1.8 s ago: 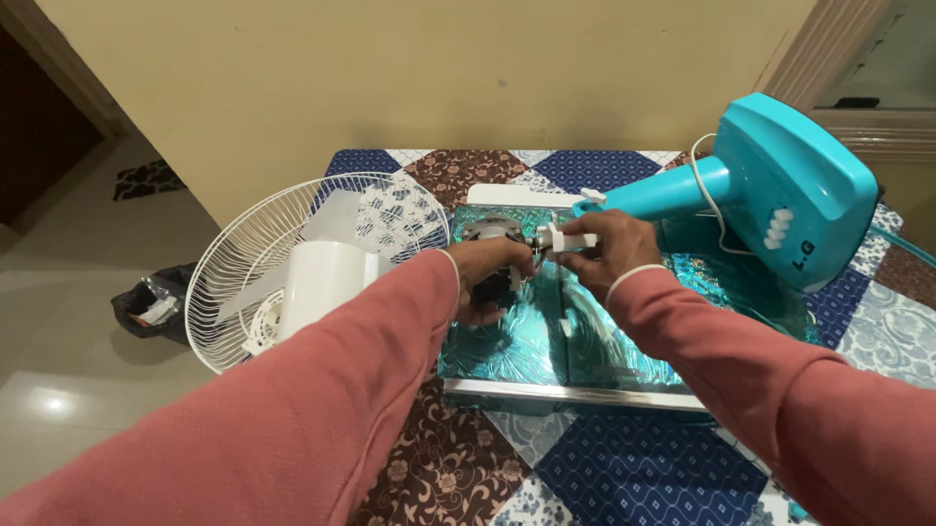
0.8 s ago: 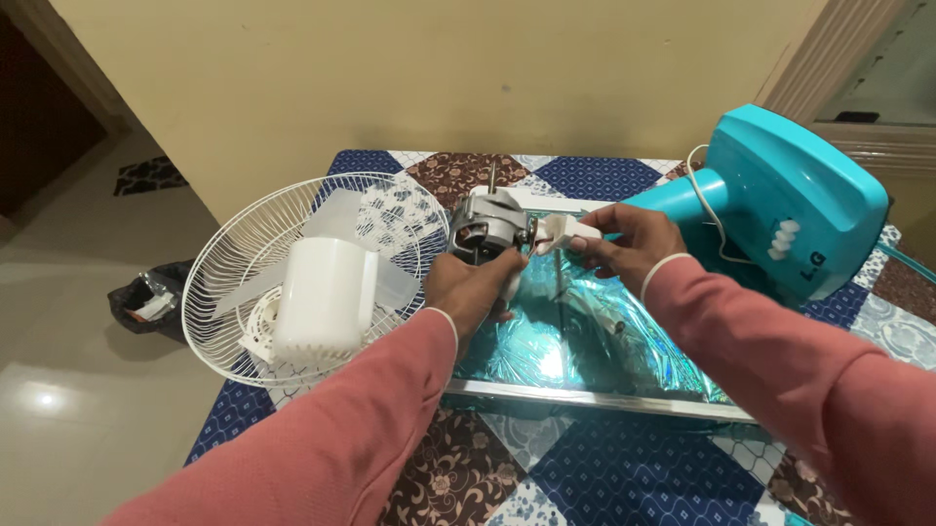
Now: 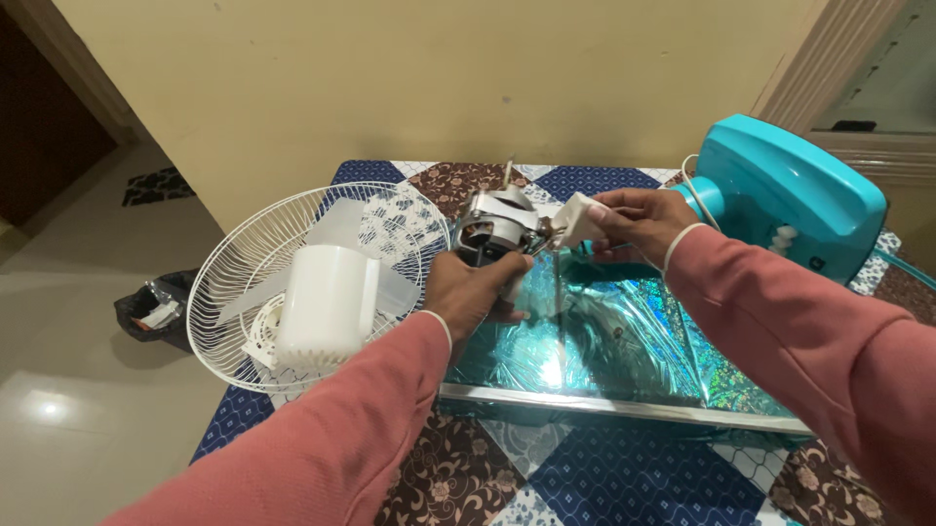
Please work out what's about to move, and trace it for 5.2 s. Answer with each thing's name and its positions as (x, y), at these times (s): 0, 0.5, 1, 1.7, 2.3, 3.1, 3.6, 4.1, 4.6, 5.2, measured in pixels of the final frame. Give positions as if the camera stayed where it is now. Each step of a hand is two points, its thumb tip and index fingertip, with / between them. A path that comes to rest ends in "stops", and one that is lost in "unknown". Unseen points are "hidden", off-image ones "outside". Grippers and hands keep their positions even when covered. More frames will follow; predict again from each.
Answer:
metal fan motor with white bracket: (499, 225) (490, 206) (495, 200) (505, 192) (496, 194) (507, 199) (487, 196) (484, 195) (489, 195) (477, 207)
turquoise fan base with neck: (753, 194) (753, 194) (753, 194) (753, 194) (753, 194) (753, 194) (753, 194) (753, 194) (753, 187) (774, 186)
left hand: (528, 261)/(516, 272) (523, 233)/(515, 260) (526, 227)/(518, 255) (531, 226)/(524, 248) (523, 227)/(516, 247) (533, 236)/(523, 252) (518, 228)/(510, 241) (517, 220)/(506, 230) (523, 223)/(514, 230) (515, 222)/(499, 230)
right hand: (596, 211)/(587, 209) (594, 227)/(603, 203) (569, 254)/(596, 203) (564, 245)/(553, 171) (556, 250)/(533, 211) (599, 246)/(555, 220) (566, 254)/(544, 204) (643, 250)/(634, 200) (640, 254)/(621, 180) (654, 252)/(642, 187)

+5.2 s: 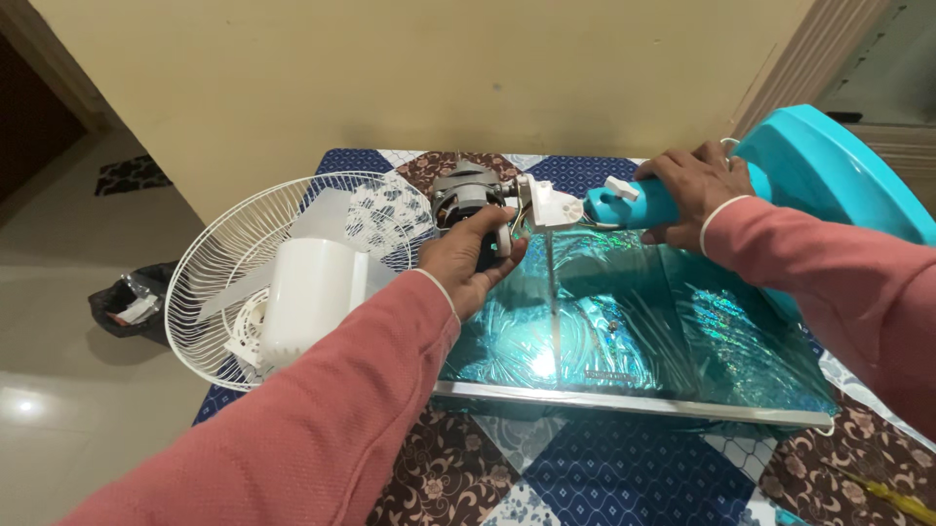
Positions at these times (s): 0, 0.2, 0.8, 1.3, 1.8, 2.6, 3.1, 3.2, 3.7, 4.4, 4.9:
metal fan motor with white bracket: (469, 197) (474, 197) (467, 204) (460, 220) (470, 219) (465, 216) (462, 220) (460, 216) (463, 220) (457, 233) (443, 226)
turquoise fan base with neck: (778, 180) (778, 177) (770, 180) (733, 202) (671, 209) (680, 204) (707, 210) (708, 206) (715, 212) (715, 212) (738, 175)
white power cord: (728, 143) (728, 143) (728, 143) (728, 143) (728, 143) (728, 143) (728, 143) (728, 143) (710, 212) (924, 35) (782, 144)
left hand: (509, 213)/(492, 221) (513, 214)/(496, 223) (507, 225)/(495, 233) (501, 239)/(484, 249) (510, 236)/(490, 241) (506, 230)/(485, 238) (505, 232)/(479, 240) (501, 228)/(478, 240) (504, 231)/(480, 243) (497, 246)/(474, 254) (484, 245)/(462, 254)
right hand: (650, 245)/(639, 178) (649, 247)/(639, 180) (645, 255)/(619, 195) (880, 147)/(872, 124) (723, 220)/(709, 205) (740, 294)/(738, 277) (764, 310)/(757, 286) (749, 321)/(759, 292) (741, 319)/(764, 331) (891, 94)/(911, 89) (627, 212)/(623, 184)

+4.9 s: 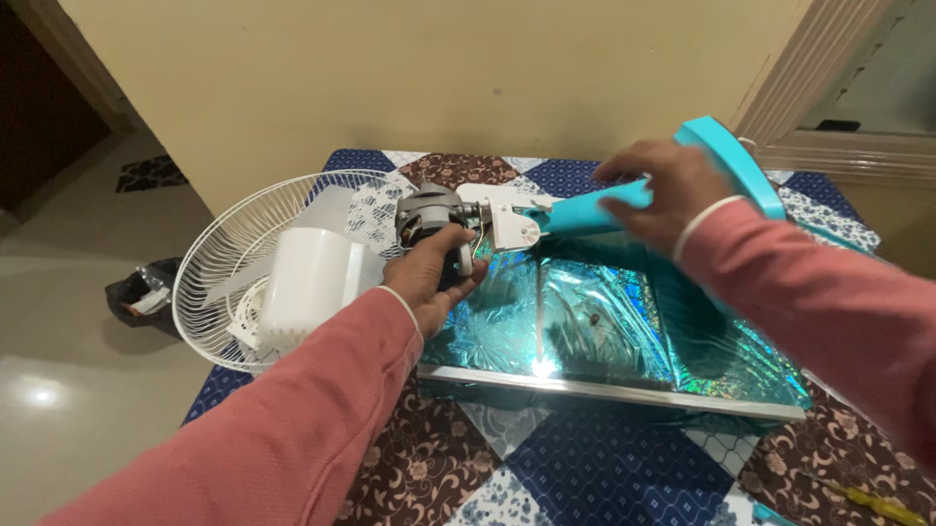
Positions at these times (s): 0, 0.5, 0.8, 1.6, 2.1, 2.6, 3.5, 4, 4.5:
metal fan motor with white bracket: (431, 218) (431, 231) (431, 237) (459, 244) (460, 222) (458, 205) (452, 171) (477, 143) (479, 140)
turquoise fan base with neck: (717, 175) (700, 198) (701, 195) (751, 193) (751, 185) (742, 219) (736, 249) (746, 227) (717, 199)
left hand: (468, 235)/(451, 245) (464, 261)/(458, 266) (466, 267)/(460, 276) (491, 261)/(483, 266) (497, 236)/(487, 246) (496, 220)/(485, 229) (492, 197)/(483, 203) (511, 200)/(480, 172) (514, 194)/(489, 176)
right hand: (606, 207)/(602, 180) (554, 255)/(551, 180) (545, 259)/(550, 211) (591, 248)/(568, 205) (596, 244)/(565, 199) (594, 235)/(567, 182) (625, 211)/(623, 134) (649, 211)/(622, 165) (663, 193)/(607, 161)

